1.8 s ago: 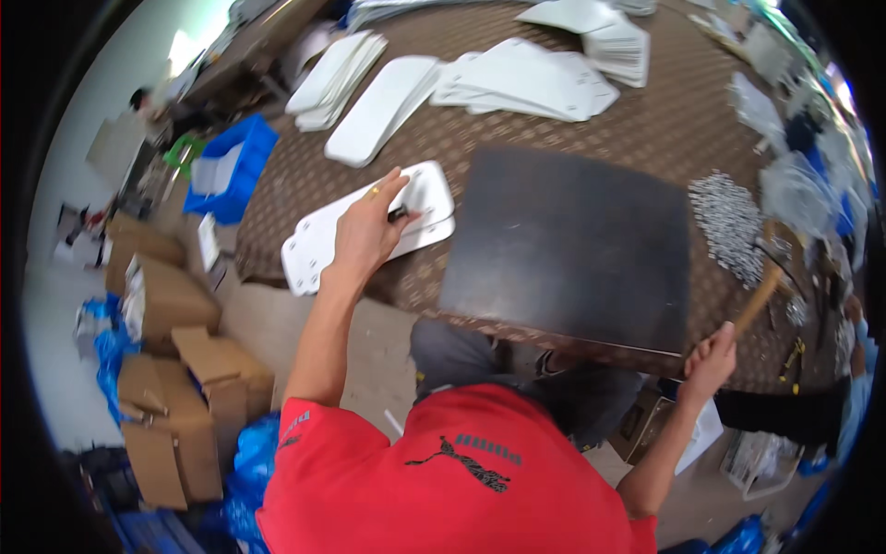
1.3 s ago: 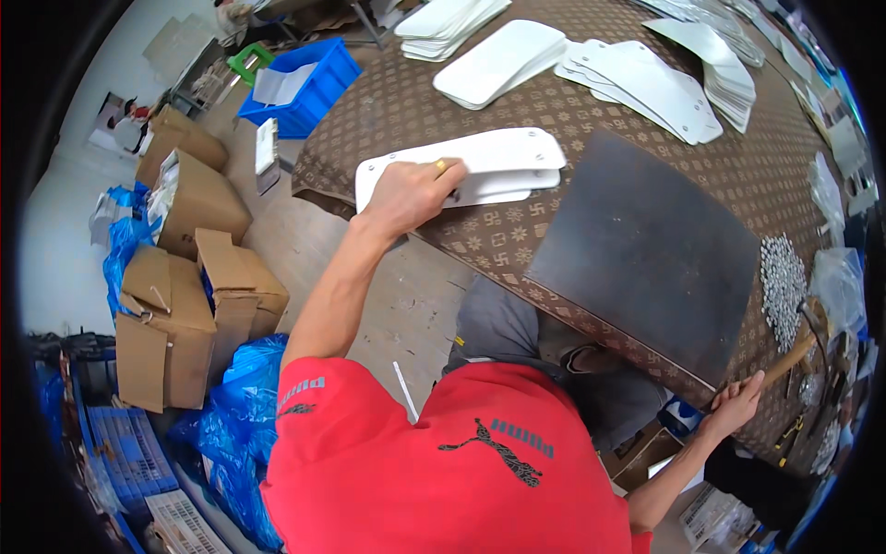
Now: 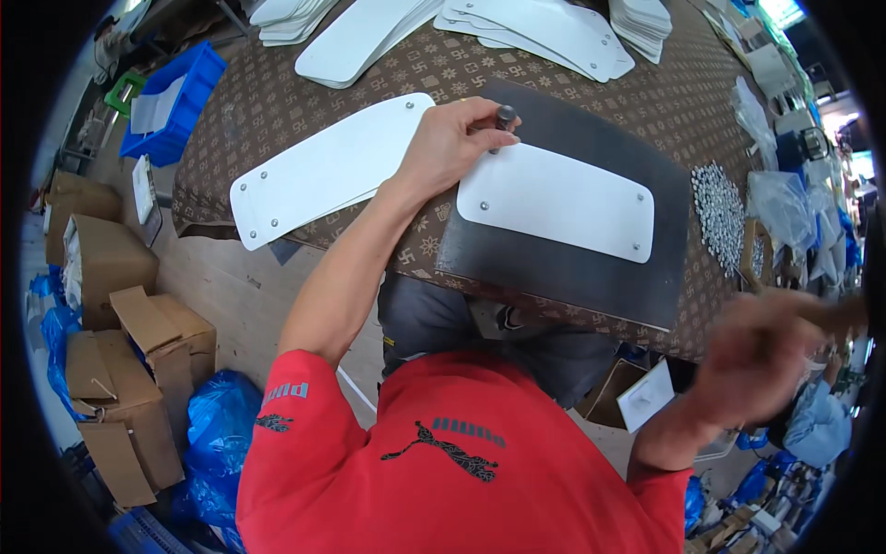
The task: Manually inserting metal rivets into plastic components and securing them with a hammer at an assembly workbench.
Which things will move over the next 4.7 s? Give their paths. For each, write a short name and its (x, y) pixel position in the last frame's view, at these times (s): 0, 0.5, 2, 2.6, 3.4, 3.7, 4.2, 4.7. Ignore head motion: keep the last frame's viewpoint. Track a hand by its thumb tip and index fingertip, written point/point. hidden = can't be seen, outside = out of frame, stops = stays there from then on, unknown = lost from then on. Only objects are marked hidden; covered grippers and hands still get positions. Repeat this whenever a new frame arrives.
wooden-handled hammer: (839, 314) (715, 209) (691, 236) (826, 455) (681, 281) (716, 261) (718, 250) (726, 265)
metal rivet punch: (503, 125) (503, 154) (649, 171) (648, 208) hidden hidden (529, 131) (527, 16)
white riveted panel: (556, 201) (556, 201) (556, 201) (556, 201) (537, 209) (586, 216) (636, 177) outside
left hand: (508, 141)/(507, 126) (514, 169)/(518, 155) (642, 179)/(647, 173) (638, 218)/(644, 215) (507, 283)/(527, 233) (504, 231)/(531, 203) (585, 174)/(577, 158) (529, 27)/outside
right hand: (774, 309)/(746, 309) (670, 286)/(661, 311) (688, 287)/(686, 305) (789, 415)/(765, 415) (652, 297)/(645, 317) (683, 275)/(674, 293) (688, 268)/(679, 279) (691, 280)/(683, 292)

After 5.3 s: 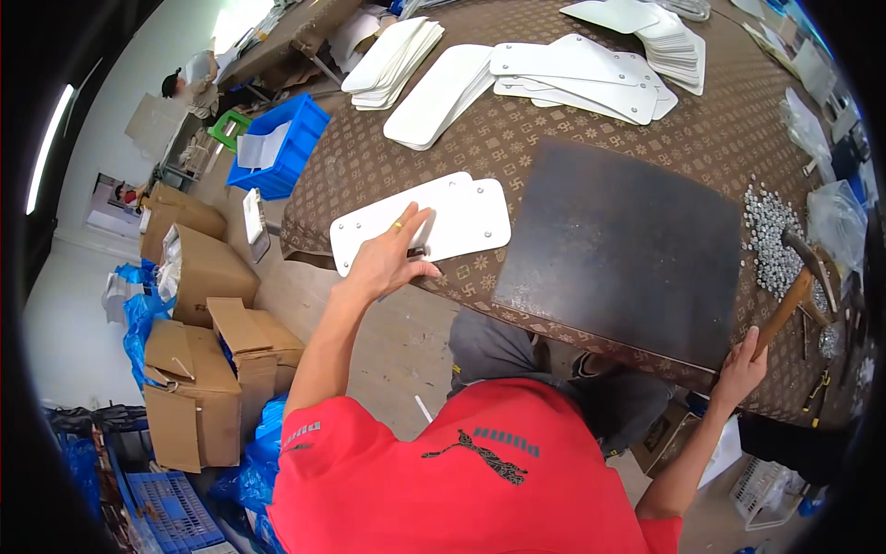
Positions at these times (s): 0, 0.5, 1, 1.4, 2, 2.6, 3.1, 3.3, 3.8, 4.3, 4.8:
wooden-handled hammer: (789, 301) (788, 310) (774, 306) (758, 291) (684, 227) hidden (829, 322) (843, 362) (738, 283) hidden (768, 327)
metal rivet punch: (417, 252) (426, 133) (591, 274) (576, 169) (598, 190) (574, 229) (685, 201) (698, 213) (704, 229) (684, 252) (688, 264)
white riveted panel: (401, 219) (493, 143) (627, 242) stops
left hand: (433, 259)/(425, 221) (440, 147)/(441, 132) (582, 286)/(586, 276) (580, 180)/(582, 165) (591, 200)/(596, 186) (562, 239)/(577, 228) (682, 215)/(690, 201) (702, 224)/(709, 215) (698, 241)/(705, 233) (677, 266)/(687, 259) (693, 289)/(692, 277)
right hand: (756, 330)/(746, 345) (755, 332)/(744, 345) (743, 330)/(730, 347) (723, 341)/(701, 363) (679, 288)/(682, 319) (785, 392)/(755, 393) (762, 370)/(739, 391) (784, 395)/(760, 409) (726, 339)/(725, 361) (807, 467)/(779, 465) (741, 374)/(726, 396)

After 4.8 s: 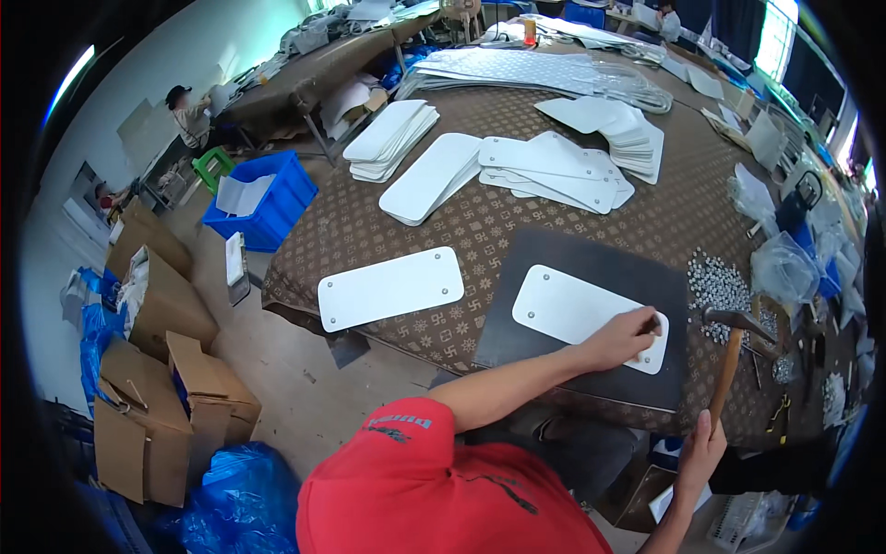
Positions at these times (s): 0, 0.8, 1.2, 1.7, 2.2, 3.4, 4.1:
wooden-handled hammer: (728, 366) (734, 336) (739, 339) (740, 343) (736, 337) (666, 287) (624, 325)
metal rivet punch: (651, 325) (480, 326) (394, 321) (459, 312) (539, 298) (524, 249) (535, 286)
white riveted panel: (587, 316) (584, 156) (565, 159) stops
white riveted panel: (390, 288) (390, 288) (396, 288) (471, 233) (581, 306) stops
left hand: (656, 345)/(654, 336) (556, 188)/(566, 169) (405, 329)/(399, 296) (431, 284)/(450, 254) (527, 322)/(533, 312) (539, 267)/(541, 257) (539, 301)/(546, 292)
right hand: (708, 409)/(696, 432) (708, 365)/(698, 383) (716, 372)/(706, 390) (719, 373)/(707, 386) (711, 368)/(701, 386) (640, 350)/(638, 375) (618, 385)/(622, 402)

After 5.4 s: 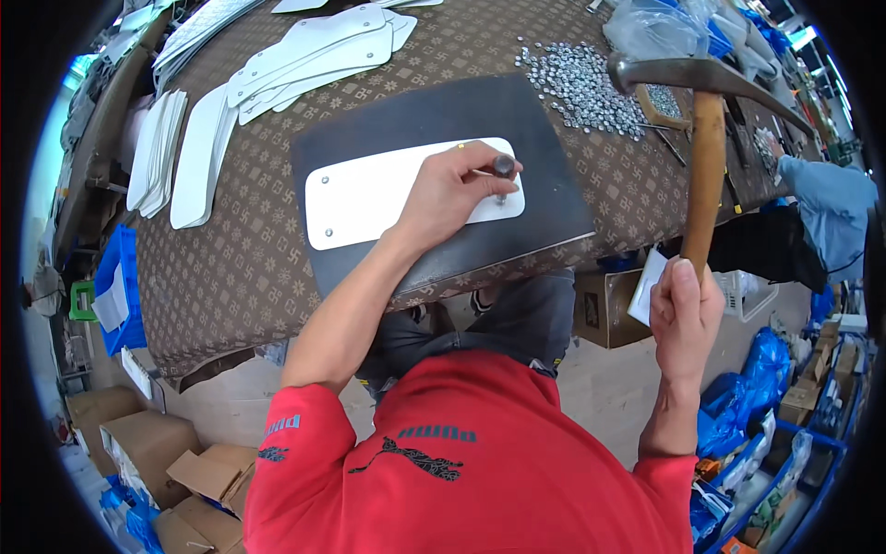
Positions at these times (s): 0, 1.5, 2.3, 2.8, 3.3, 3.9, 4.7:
wooden-handled hammer: (706, 173) hidden (666, 279) (666, 279) hidden hidden hidden
metal rivet punch: (503, 173) (205, 176) (205, 176) (205, 176) hidden hidden hidden
stack of white riveted panels: (321, 60) (321, 60) (335, 96) (298, 86) (104, 378) (117, 461) (69, 394)
left hand: (508, 184)/(513, 169) (331, 234)/(326, 173) (323, 146)/(310, 164) (317, 154)/(332, 149) (166, 385)/(168, 363) (141, 469)/(147, 454) (82, 406)/(82, 396)
right hand: (681, 259)/(668, 287) (393, 75)/(401, 61) (349, 86)/(355, 88) (351, 99)/(344, 88) (150, 382)/(146, 333) (131, 452)/(134, 435) (74, 352)/(78, 360)

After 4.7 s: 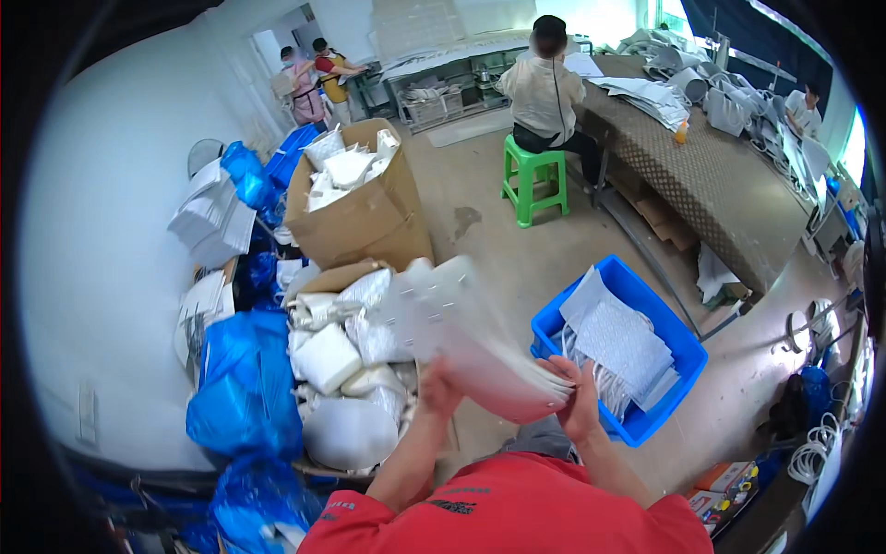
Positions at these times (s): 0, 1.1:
stack of white riveted panels: (471, 343) (432, 90)
left hand: (437, 355)/(455, 340) (429, 101)/(434, 106)
right hand: (579, 361)/(555, 359) (446, 106)/(452, 112)

